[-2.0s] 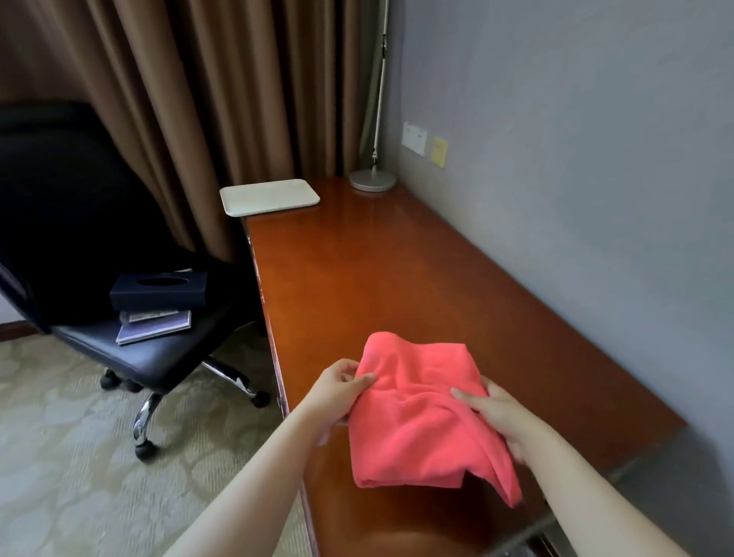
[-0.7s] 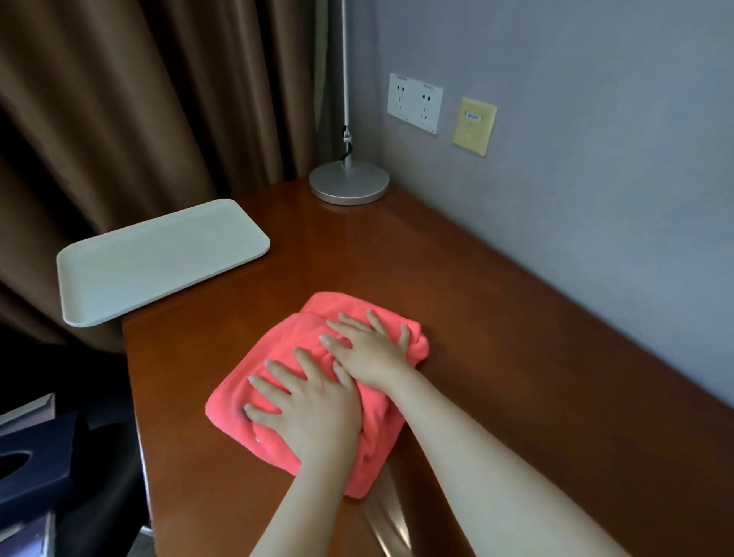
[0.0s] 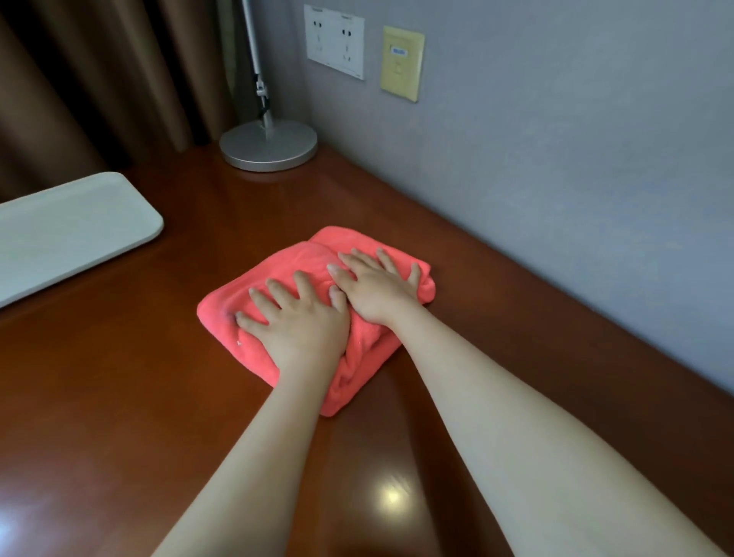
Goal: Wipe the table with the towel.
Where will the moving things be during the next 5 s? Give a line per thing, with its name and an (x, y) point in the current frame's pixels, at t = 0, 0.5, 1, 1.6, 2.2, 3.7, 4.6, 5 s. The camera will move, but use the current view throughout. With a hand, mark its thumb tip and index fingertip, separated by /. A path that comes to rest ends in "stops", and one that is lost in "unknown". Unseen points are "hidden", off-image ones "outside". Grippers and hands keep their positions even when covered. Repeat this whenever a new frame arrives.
coral pink towel: (321, 312) (439, 311) (559, 362) (695, 549) outside outside outside outside
left hand: (331, 284)/(292, 269) (455, 289)/(418, 265) (589, 344)/(544, 305) outside/(662, 480) outside/(628, 492) outside outside outside
right hand: (331, 267)/(340, 248) (464, 282)/(480, 257) (594, 335)/(609, 313) outside/(728, 459) outside/(720, 509) outside outside outside

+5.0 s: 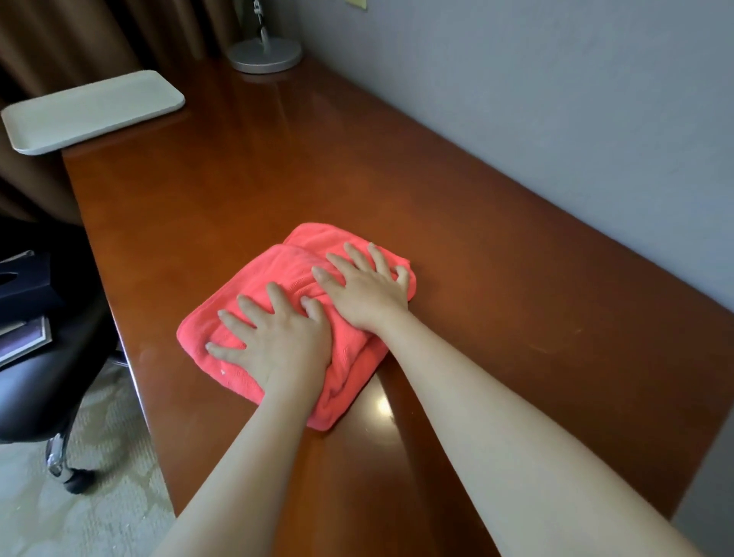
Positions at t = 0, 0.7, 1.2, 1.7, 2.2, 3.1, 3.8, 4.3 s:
coral pink towel: (304, 319) (319, 266) (234, 313) (359, 499) outside outside (202, 312) (235, 329)
left hand: (300, 299)/(270, 287) (304, 241)/(294, 219) (221, 298)/(200, 282) (347, 485)/(307, 450) outside outside (145, 306)/(101, 257) (163, 309)/(167, 311)
right hand: (317, 268)/(327, 251) (319, 229)/(352, 222) (231, 280)/(261, 253) (373, 482)/(380, 401) outside outside (232, 276)/(233, 203) (181, 305)/(182, 290)

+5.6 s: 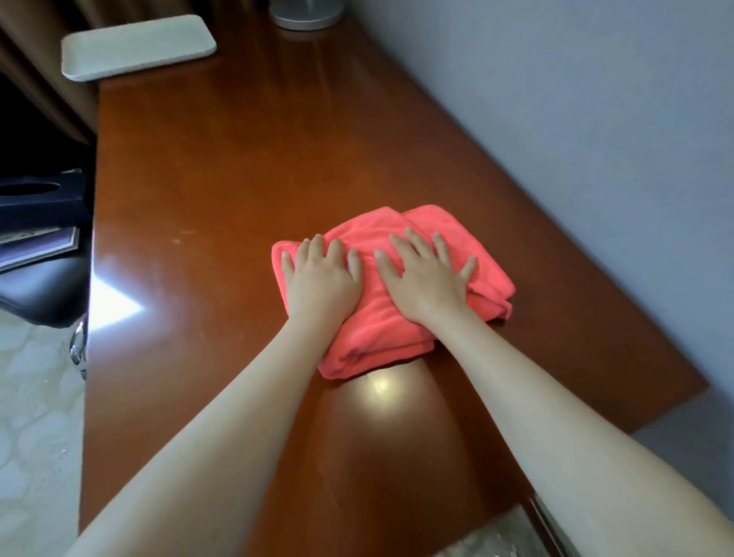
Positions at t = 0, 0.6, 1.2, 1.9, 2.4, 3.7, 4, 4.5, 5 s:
coral pink towel: (390, 289) (499, 450) (419, 324) (224, 224) (226, 307) (330, 452) (335, 320) (319, 236) (233, 226)
left hand: (350, 250)/(337, 245) (446, 391)/(429, 365) (368, 269)/(366, 255) (166, 190)/(177, 188) (154, 275)/(164, 266) (261, 379)/(269, 345) (289, 276)/(288, 248) (277, 198)/(283, 183) (176, 203)/(180, 190)
right hand: (378, 248)/(391, 229) (482, 416)/(496, 363) (395, 285)/(422, 265) (188, 190)/(220, 178) (183, 285)/(217, 256) (295, 407)/(338, 366) (329, 274)/(365, 267) (288, 198)/(312, 190) (191, 197)/(214, 187)

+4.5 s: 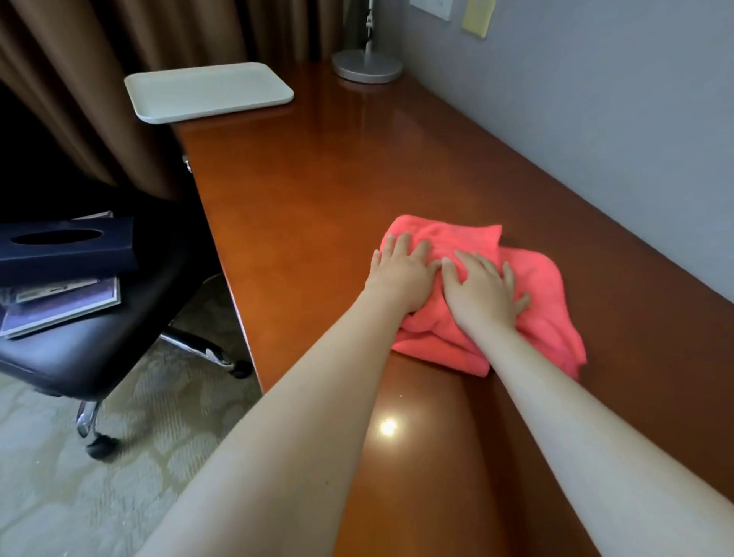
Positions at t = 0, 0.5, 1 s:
coral pink towel: (479, 296) (381, 286) (404, 443)
left hand: (435, 257)/(424, 238) (324, 262)/(314, 247) (319, 448)/(304, 420)
right hand: (449, 256)/(458, 246) (345, 256)/(351, 243) (356, 459)/(351, 394)

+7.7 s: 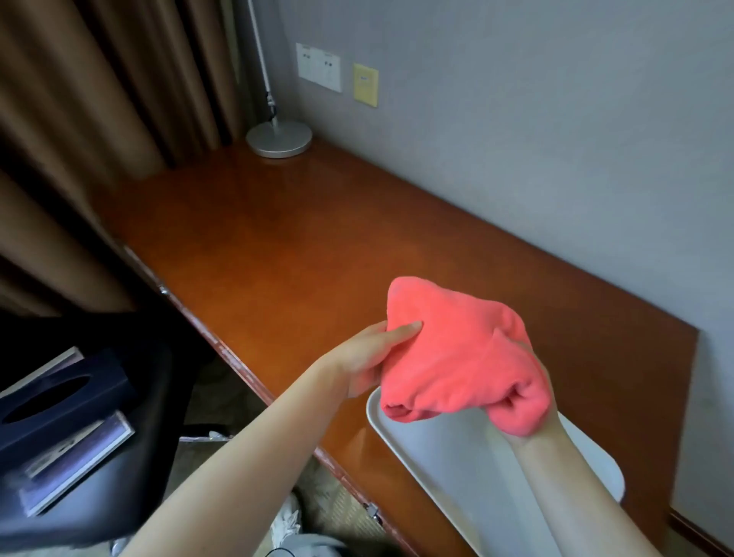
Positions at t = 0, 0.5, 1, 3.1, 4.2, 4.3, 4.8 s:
coral pink towel: hidden hidden hidden (288, 195) (203, 205) (198, 205) (236, 269)

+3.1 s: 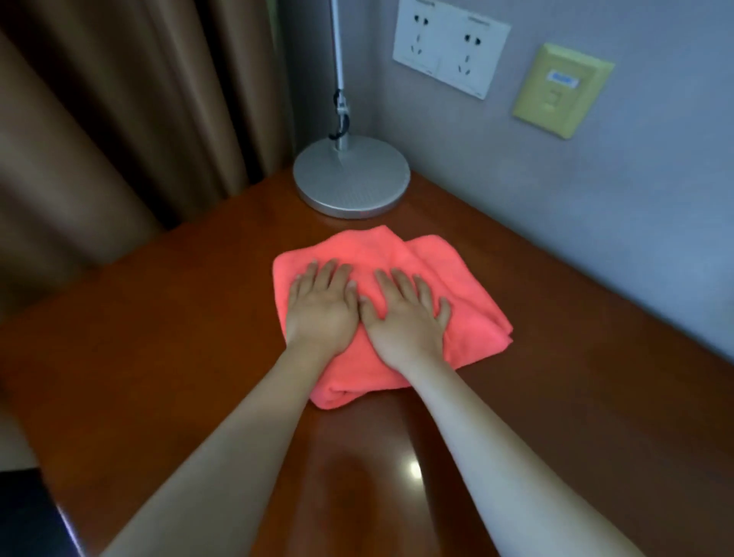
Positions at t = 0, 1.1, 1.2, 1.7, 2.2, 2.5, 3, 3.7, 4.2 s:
coral pink towel: (384, 312) (217, 334) (207, 336) outside outside outside hidden hidden hidden
left hand: (347, 280)/(343, 258) (149, 311)/(154, 286) (137, 314)/(142, 290) (227, 547)/(227, 488) outside outside unknown
right hand: (370, 303)/(386, 273) (169, 331)/(199, 292) (160, 336)/(189, 295) outside/(289, 529) outside unknown

